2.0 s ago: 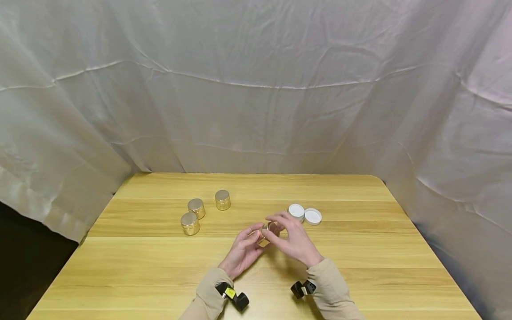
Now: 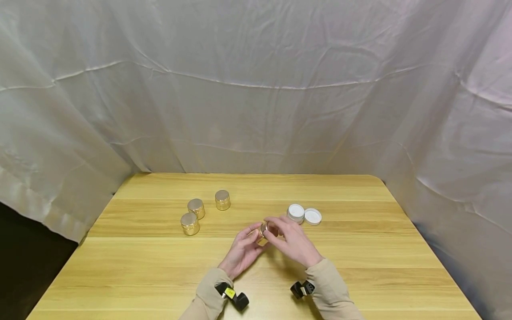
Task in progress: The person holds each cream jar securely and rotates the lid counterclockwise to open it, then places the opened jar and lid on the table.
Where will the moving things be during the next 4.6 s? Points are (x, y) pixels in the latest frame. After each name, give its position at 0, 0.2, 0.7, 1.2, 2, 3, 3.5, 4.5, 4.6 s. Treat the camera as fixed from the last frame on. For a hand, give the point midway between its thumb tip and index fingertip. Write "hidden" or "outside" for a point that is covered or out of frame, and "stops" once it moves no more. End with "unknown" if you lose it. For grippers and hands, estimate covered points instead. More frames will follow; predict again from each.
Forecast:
small gold cream jar: (263, 236) (262, 237) (260, 231) (256, 225) (253, 225) (252, 224) (253, 225) (254, 219) (254, 218)
gold jar lid with white lining: (270, 229) (269, 230) (271, 225) (275, 222) (274, 226) (271, 216) stops
left hand: (262, 228) (262, 228) (259, 223) (253, 220) (257, 224) (256, 223) (258, 226) (259, 218) (259, 217)
right hand: (266, 226) (266, 229) (267, 227) (274, 221) (274, 224) (271, 215) (272, 215) (277, 226) (277, 227)

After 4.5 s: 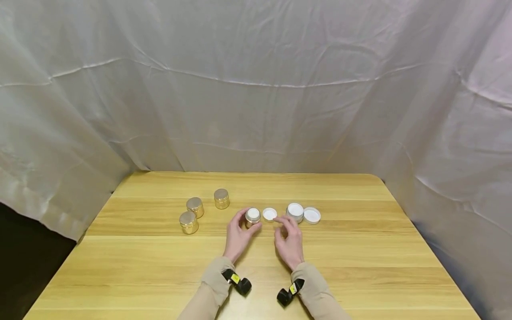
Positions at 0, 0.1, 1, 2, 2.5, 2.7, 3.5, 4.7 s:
small gold cream jar with lid: (222, 198) (222, 198) (222, 198) (222, 198) (222, 198) (222, 198) (221, 198) (223, 215)
left hand: (258, 217) (258, 215) (257, 212) (227, 209) (223, 202) (222, 200) (222, 195) (225, 209)

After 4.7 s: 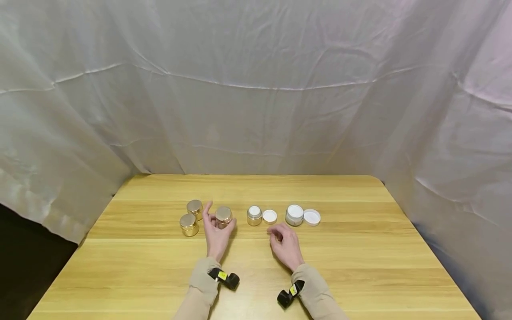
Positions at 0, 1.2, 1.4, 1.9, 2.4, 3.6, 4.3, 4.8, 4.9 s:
small gold cream jar with lid: (223, 217) (253, 232) (254, 232) (257, 231) (262, 231) (258, 237) stops
left hand: (225, 210) (256, 236) (259, 236) (260, 234) (261, 231) stops
right hand: (271, 234) (279, 226) (279, 226) (280, 226) (278, 226) (259, 234) stops

